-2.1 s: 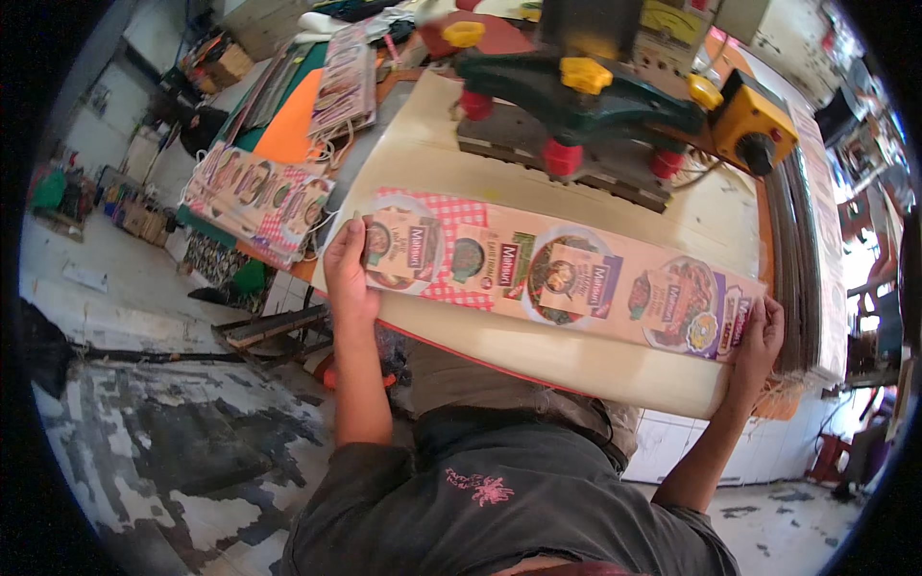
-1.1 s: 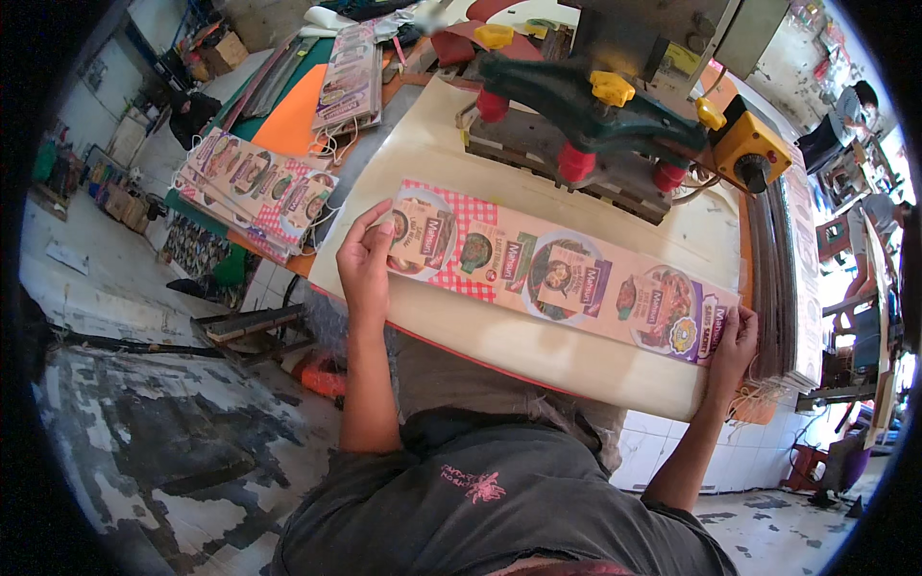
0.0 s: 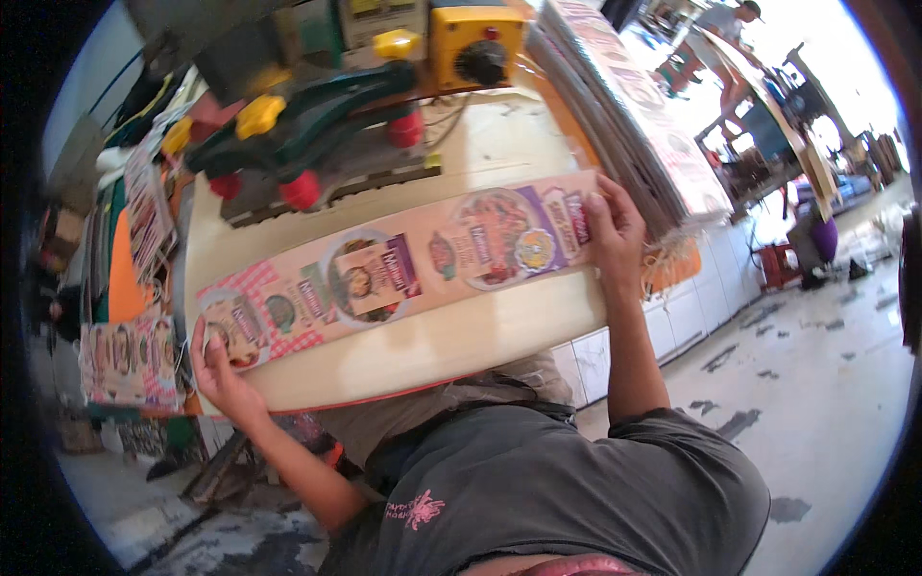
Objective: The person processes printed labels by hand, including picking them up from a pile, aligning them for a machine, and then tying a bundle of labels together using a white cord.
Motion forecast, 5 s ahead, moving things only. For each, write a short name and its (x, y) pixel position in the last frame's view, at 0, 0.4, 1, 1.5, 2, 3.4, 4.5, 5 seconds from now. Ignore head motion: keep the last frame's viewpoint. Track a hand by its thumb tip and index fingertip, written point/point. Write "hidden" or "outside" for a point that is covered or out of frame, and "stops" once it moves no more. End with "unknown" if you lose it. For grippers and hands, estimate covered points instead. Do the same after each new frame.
long printed Mahsuri label in clear sleeve: (380, 274) (384, 274) (297, 420) (268, 407) (272, 424) (352, 446) (354, 445) (387, 414)
left hand: (213, 338)/(202, 319) (210, 340)/(198, 322) (183, 402)/(172, 345) (193, 420)/(179, 359) (194, 413)/(195, 407) (307, 510)/(306, 509) (329, 504)/(321, 503) (372, 430)/(358, 415)
right hand: (597, 197)/(596, 181) (602, 212)/(611, 176) (495, 243)/(488, 215) (506, 232)/(483, 216) (471, 266)/(463, 245) (404, 335)/(405, 258) (415, 312)/(395, 271) (425, 283)/(401, 247)

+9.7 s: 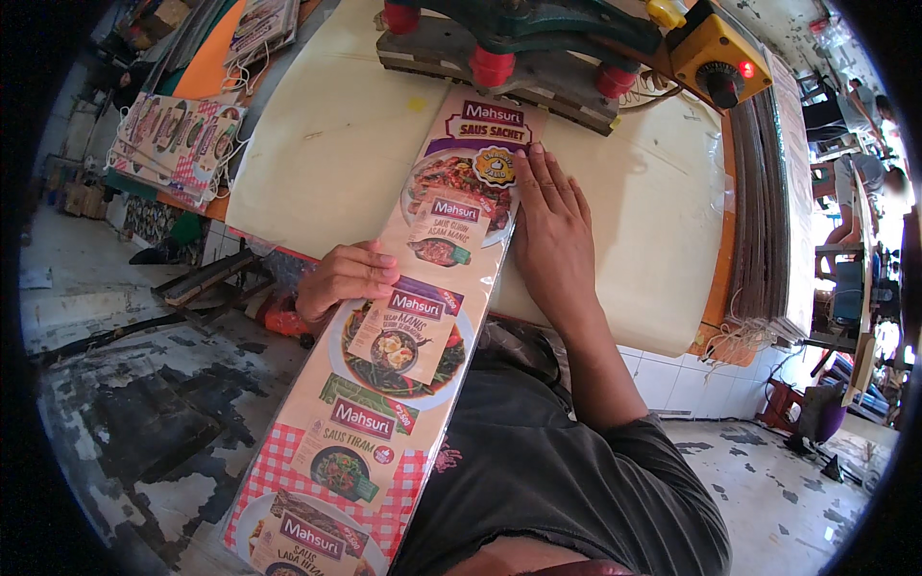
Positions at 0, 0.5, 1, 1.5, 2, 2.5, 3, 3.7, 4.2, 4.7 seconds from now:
long printed Mahsuri label in clear sleeve: (413, 310) (413, 311) (414, 310) (387, 302) (256, 309) (244, 301) (247, 290) (266, 348) (239, 322) (227, 300)
thin clear plastic strip: hidden hidden hidden hidden hidden hidden hidden (556, 216) (613, 264) hidden
left hand: (388, 318)/(381, 289) (389, 318)/(383, 289) (389, 312)/(382, 287) (372, 297)/(365, 274) (219, 265)/(228, 281) (183, 260)/(202, 282) (185, 259)/(202, 284) (145, 313)/(190, 356) (161, 272)/(189, 312) (171, 265)/(185, 282)

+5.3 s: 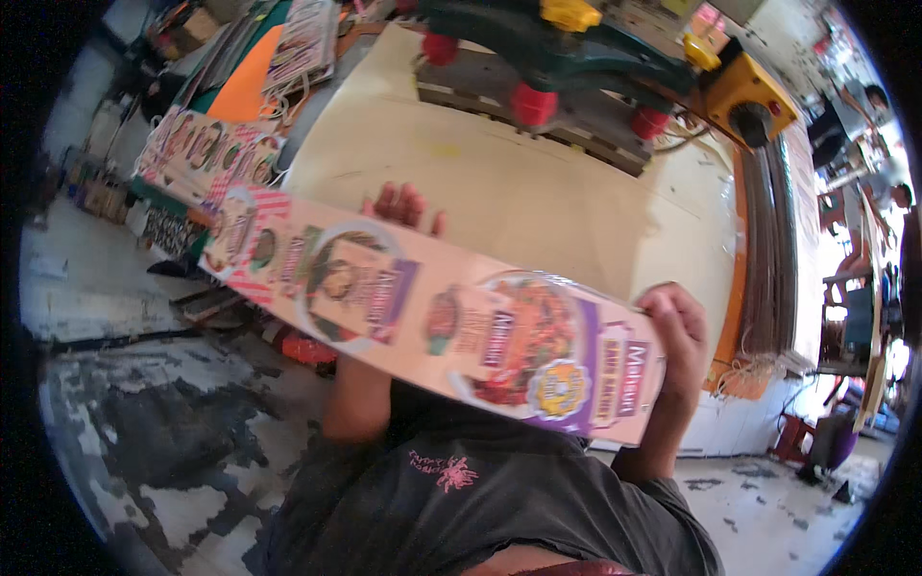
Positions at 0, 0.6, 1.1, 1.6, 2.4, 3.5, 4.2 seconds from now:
long printed Mahsuri label in clear sleeve: (382, 298) (495, 256) (490, 266) (275, 295) (302, 269) (387, 280) (392, 334)
left hand: (356, 203)/(382, 193) (324, 207)/(298, 176) (329, 217)/(313, 187) (176, 272)/(184, 256) (260, 232)/(270, 227) (414, 351)/(443, 326) (403, 325)/(385, 284)
right hand: (664, 302)/(643, 306) (710, 299)/(702, 297) (712, 306)/(703, 307) (662, 308)/(650, 302) (589, 356)/(573, 322) (615, 275)/(589, 281) (547, 281)/(564, 236)

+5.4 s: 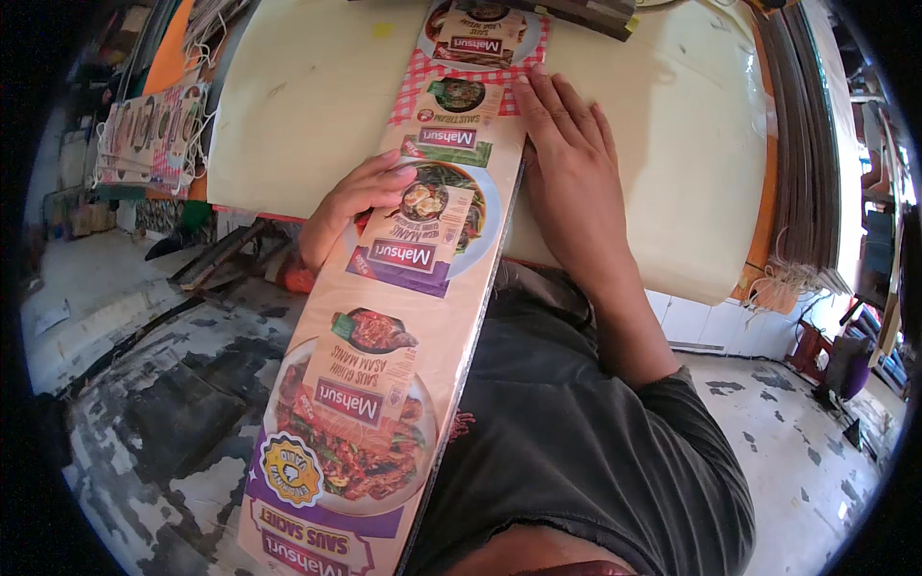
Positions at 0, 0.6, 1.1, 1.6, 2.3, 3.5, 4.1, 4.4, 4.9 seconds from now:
long printed Mahsuri label in clear sleeve: (409, 248) (417, 243) (416, 240) (416, 240) (414, 241) (414, 242) (415, 241) (415, 243) (356, 232)
left hand: (404, 250)/(392, 196) (406, 247)/(401, 196) (409, 244)/(400, 194) (411, 241)/(397, 195) (407, 242)/(396, 197) (411, 246)/(397, 199) (412, 241)/(396, 195) (408, 252)/(399, 198) (325, 220)/(323, 167)

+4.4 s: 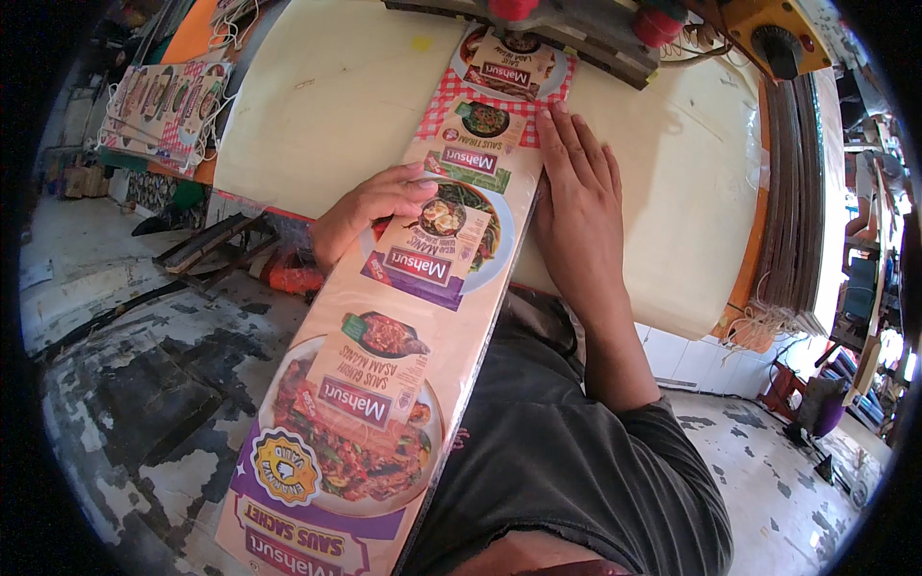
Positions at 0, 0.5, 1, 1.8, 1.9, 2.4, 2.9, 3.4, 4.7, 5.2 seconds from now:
long printed Mahsuri label in clear sleeve: (422, 258) (367, 240) (233, 268) (222, 264) (218, 270) (250, 334) (236, 308) (264, 279) (253, 269) (246, 266)
thin clear plastic strip: hidden hidden hidden hidden hidden hidden hidden hidden (692, 228) (741, 241)
left hand: (411, 266)/(413, 212) (337, 223)/(342, 170) (201, 214)/(204, 212) (193, 237)/(181, 216) (190, 246)/(178, 221) (133, 289)/(182, 333) (140, 286)/(162, 305) (170, 207)/(188, 246) (186, 212)/(185, 218) (190, 211)/(186, 218)
right hand: (554, 170)/(547, 113) (538, 180)/(538, 119) (527, 204)/(542, 184) (541, 187)/(538, 189) (543, 186)/(538, 190) (583, 184)/(588, 187) (727, 194)/(710, 210) (617, 218)/(632, 197) (762, 219)/(749, 218) (822, 264)/(812, 258)

